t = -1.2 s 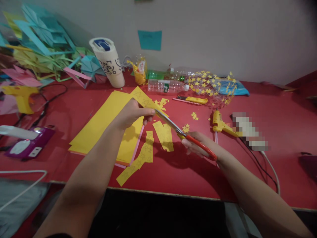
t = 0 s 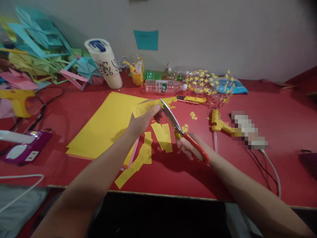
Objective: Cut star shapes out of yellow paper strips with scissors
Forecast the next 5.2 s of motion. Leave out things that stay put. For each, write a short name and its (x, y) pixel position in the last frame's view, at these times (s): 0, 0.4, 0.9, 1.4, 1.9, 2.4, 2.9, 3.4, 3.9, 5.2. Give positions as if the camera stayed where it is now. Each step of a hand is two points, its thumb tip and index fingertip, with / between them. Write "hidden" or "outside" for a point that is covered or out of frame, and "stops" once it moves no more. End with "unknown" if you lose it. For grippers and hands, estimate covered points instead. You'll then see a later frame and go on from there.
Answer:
yellow paper strip with drawn stars: (152, 106) (151, 106) (151, 106) (147, 94) (152, 87) (155, 88) (157, 89) (159, 92) (159, 93) (155, 90)
left hand: (161, 104)/(160, 116) (162, 104)/(162, 115) (161, 104)/(162, 115) (156, 101)/(156, 111) (157, 103)/(157, 108) (156, 106)/(156, 110) (156, 107)/(155, 113) (154, 109)/(152, 114) (153, 109)/(151, 115) (159, 108)/(159, 116)
right hand: (177, 137)/(180, 148) (176, 135)/(181, 148) (173, 136)/(183, 147) (175, 137)/(186, 146) (173, 138)/(185, 145) (175, 140)/(185, 147) (175, 137)/(184, 146) (174, 141)/(188, 146) (174, 142)/(187, 146) (173, 141)/(184, 146)

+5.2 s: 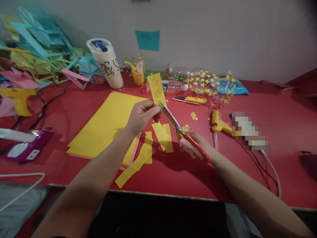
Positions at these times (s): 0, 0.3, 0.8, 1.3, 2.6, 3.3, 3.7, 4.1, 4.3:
yellow paper strip with drawn stars: (157, 90) (157, 90) (156, 90) (157, 89) (168, 105) (169, 108) stops

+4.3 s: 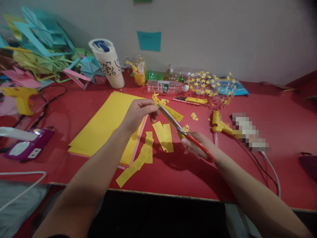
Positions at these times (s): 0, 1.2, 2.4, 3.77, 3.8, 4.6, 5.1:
red-handled scissors: (185, 133) (184, 132) (184, 133) (195, 120) (196, 119) (204, 113) (206, 114)
yellow paper strip with drawn stars: (169, 109) (171, 98) (171, 94) (177, 131) (177, 130) (187, 123) (184, 125)
left hand: (157, 108)/(157, 115) (159, 108)/(156, 109) (164, 109)/(158, 113) (183, 134)/(180, 135) (182, 132)/(179, 133) (174, 127)/(169, 126) (174, 127)/(170, 122)
right hand: (175, 142)/(186, 146) (175, 141)/(186, 147) (174, 140)/(186, 147) (184, 132)/(187, 134) (186, 131)/(188, 133) (192, 121)/(202, 137) (191, 124)/(201, 134)

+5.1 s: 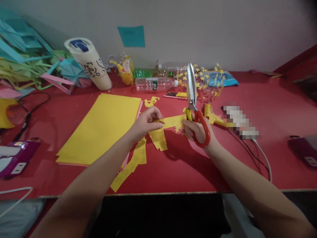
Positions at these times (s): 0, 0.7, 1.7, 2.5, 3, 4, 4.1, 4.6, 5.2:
red-handled scissors: (194, 108) (179, 123) (175, 127) stops
yellow paper strip with drawn stars: (173, 122) (143, 97) (149, 101) (149, 101) (148, 103) (151, 105) (151, 105) (151, 105) (149, 102)
left hand: (164, 125)/(160, 121) (145, 100)/(143, 103) (149, 105)/(149, 109) (148, 104)/(148, 109) (146, 103)/(146, 110) (150, 107)/(150, 112) (150, 106)/(151, 112) (150, 107)/(150, 112) (148, 104)/(146, 110)
right hand: (181, 121)/(192, 130) (169, 132)/(181, 136) (166, 136)/(177, 142) (166, 137)/(178, 142) (165, 137)/(179, 142) (166, 137)/(176, 144) (166, 136)/(177, 143) (165, 137)/(179, 143) (165, 136)/(179, 142)

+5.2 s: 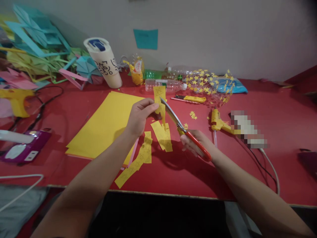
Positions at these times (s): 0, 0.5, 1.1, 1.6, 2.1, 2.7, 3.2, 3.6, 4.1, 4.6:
left hand: (159, 105)/(156, 110) (162, 107)/(160, 108) (156, 100)/(154, 104) (156, 102)/(155, 104) (156, 104)/(155, 107) (156, 104)/(156, 106) (156, 104)/(155, 107) (156, 104)/(156, 107) (156, 105)/(154, 111) (159, 106)/(157, 114)

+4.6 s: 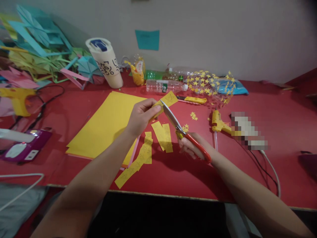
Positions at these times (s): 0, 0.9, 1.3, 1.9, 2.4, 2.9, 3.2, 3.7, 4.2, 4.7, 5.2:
red-handled scissors: (183, 131) (182, 131) (182, 131) (183, 131) (188, 126) (185, 130) (183, 131) stops
yellow paper strip with drawn stars: (163, 103) (164, 103) (164, 103) (163, 104) (169, 97) (161, 100) (154, 98) (151, 99) (146, 96) (146, 96) (150, 97)
left hand: (160, 107)/(158, 114) (162, 107)/(159, 114) (162, 107)/(158, 115) (159, 107)/(156, 114) (171, 112)/(168, 122) (165, 103)/(163, 116) (157, 100)/(158, 108) (159, 103)/(159, 110) (157, 101)/(155, 106) (157, 101)/(155, 107) (160, 105)/(157, 107)
right hand: (178, 138)/(182, 147) (173, 137)/(182, 148) (174, 136)/(183, 148) (175, 138)/(185, 147) (179, 129)/(187, 142) (174, 137)/(184, 144) stops

